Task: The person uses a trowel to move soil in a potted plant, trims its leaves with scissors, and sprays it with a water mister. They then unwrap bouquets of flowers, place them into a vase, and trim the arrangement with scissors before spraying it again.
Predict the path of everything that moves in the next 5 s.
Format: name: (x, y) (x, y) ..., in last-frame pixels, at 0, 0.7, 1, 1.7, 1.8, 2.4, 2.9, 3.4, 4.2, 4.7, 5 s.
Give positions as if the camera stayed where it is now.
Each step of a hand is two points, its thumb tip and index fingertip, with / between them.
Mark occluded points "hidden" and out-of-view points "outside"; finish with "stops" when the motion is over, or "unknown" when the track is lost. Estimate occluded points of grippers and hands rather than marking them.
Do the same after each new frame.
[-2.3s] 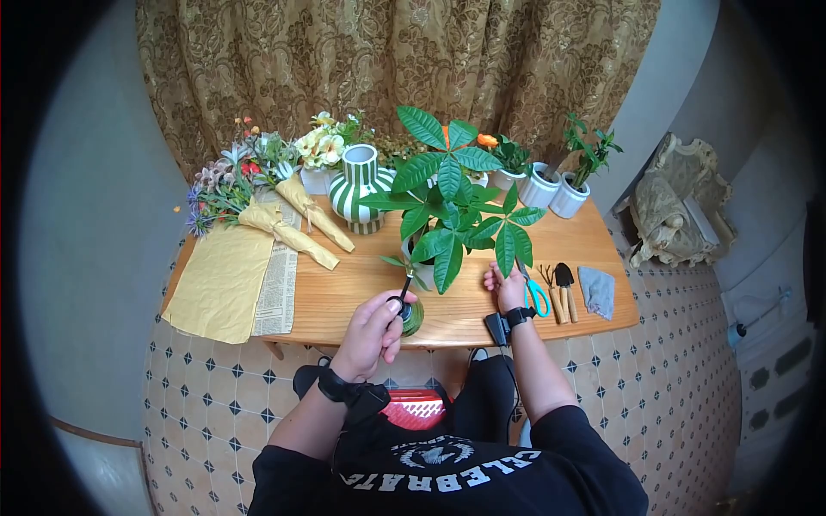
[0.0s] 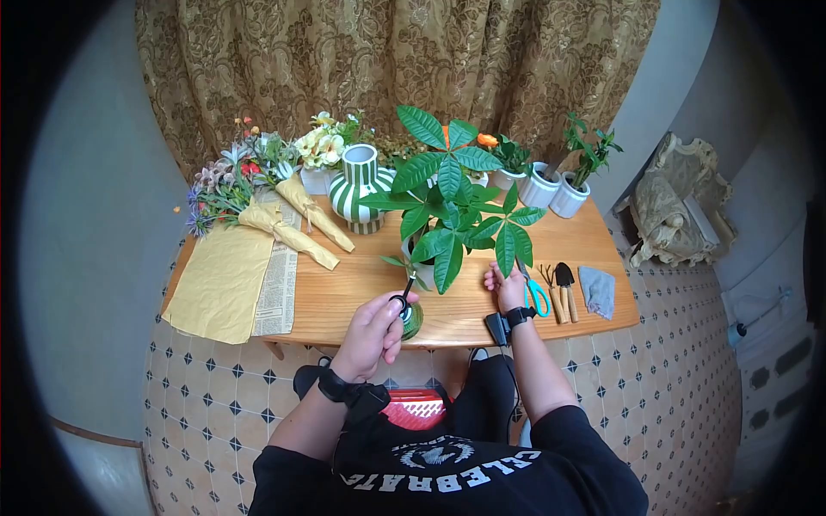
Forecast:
green glass water mister: (409, 315) (411, 315) (410, 315) (403, 310) (403, 310) (392, 304) (369, 289) (363, 279) stops
left hand: (396, 301)/(416, 301) (398, 302)/(419, 302) (395, 300)/(417, 302) (391, 301)/(406, 303) (391, 301)/(406, 303) (383, 291)/(394, 294) (355, 264)/(371, 272) (348, 245)/(366, 259) (371, 288)/(335, 259) (367, 300)/(340, 269) (371, 301)/(343, 270)

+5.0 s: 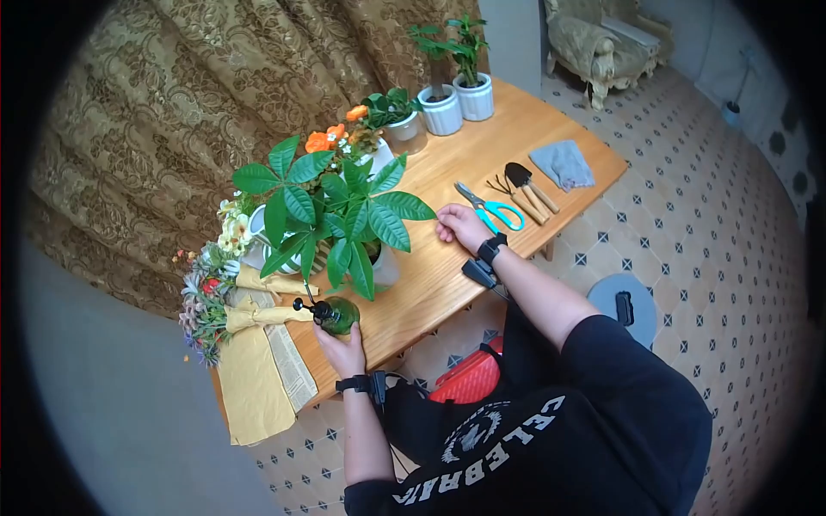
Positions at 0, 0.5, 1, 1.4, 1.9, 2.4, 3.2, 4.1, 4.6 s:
large-leaved money tree in white pot: (345, 223) (345, 223) (345, 223) (345, 223) (346, 222) (476, 107) (515, 59) (502, 54) (496, 50)
right hand: (440, 216)/(436, 218) (440, 215)/(436, 218) (418, 238)/(421, 223) (355, 275)/(348, 255) (361, 283)/(357, 238) (460, 166)/(457, 126) (501, 78)/(518, 57) (498, 81)/(510, 61) (528, 96)/(533, 90)

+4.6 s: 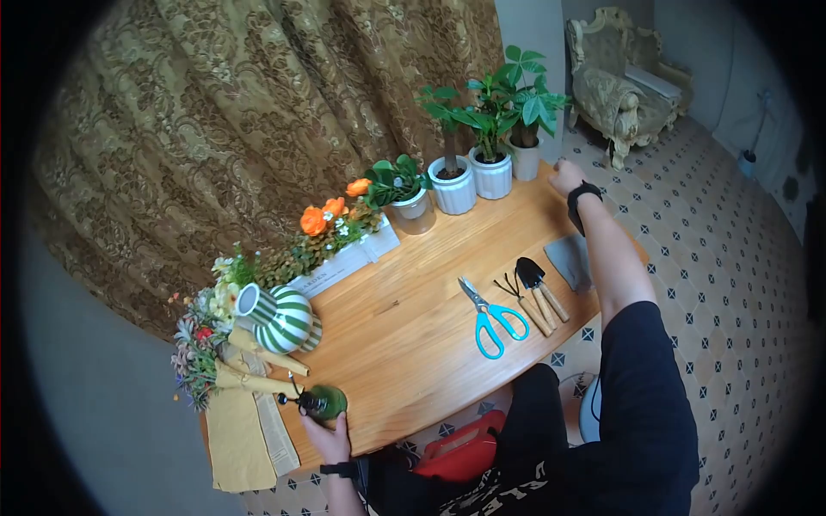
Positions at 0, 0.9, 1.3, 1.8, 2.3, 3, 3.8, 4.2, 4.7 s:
green glass water mister: (320, 401) (320, 401) (320, 401) (320, 401) (320, 401) (320, 401) (322, 404) (349, 363) (496, 253)
right hand: (551, 177)/(556, 168) (457, 312)/(444, 322) (452, 317)/(442, 322) (450, 322)/(442, 324) (449, 324)/(440, 326) (436, 332)/(430, 334) (313, 419)/(315, 415) (349, 346)/(354, 360) (496, 229)/(499, 243)

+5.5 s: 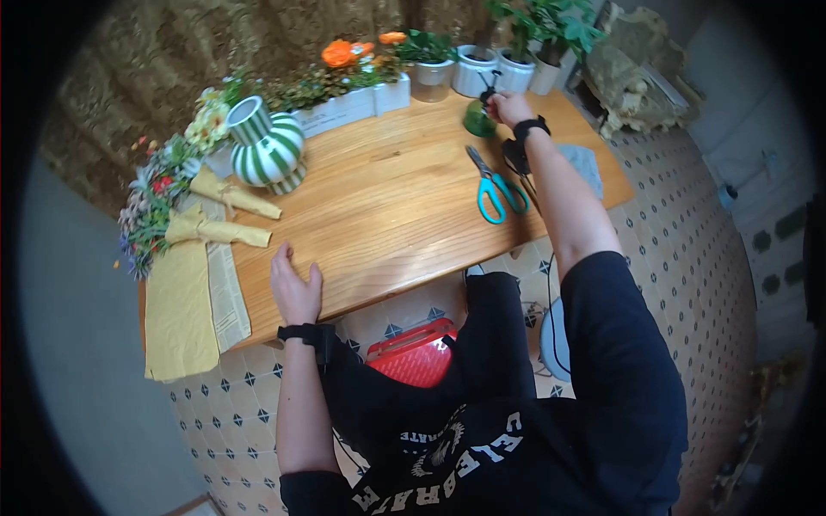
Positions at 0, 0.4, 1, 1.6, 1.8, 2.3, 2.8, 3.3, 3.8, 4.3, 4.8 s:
turquoise-handled scissors: (492, 182) (492, 182) (492, 182) (492, 182) (492, 182) (490, 182) (433, 107) (402, 116) (408, 114) (404, 114) (457, 92)
left hand: (310, 267)/(286, 246) (310, 266)/(290, 247) (313, 266)/(298, 250) (315, 267)/(299, 254) (314, 268)/(298, 255) (313, 268)/(296, 253) (308, 277)/(289, 258) (308, 275)/(299, 258) (304, 273)/(299, 259) (291, 272)/(280, 262) (320, 155)/(308, 140)
right hand: (491, 94)/(487, 103) (537, 117)/(534, 119) (541, 196)/(550, 184) (553, 192)/(556, 177) (536, 195)/(539, 175) (503, 197)/(503, 177) (433, 98)/(414, 90) (412, 141)/(383, 120) (412, 125)/(386, 113) (396, 121)/(386, 109) (440, 104)/(446, 93)

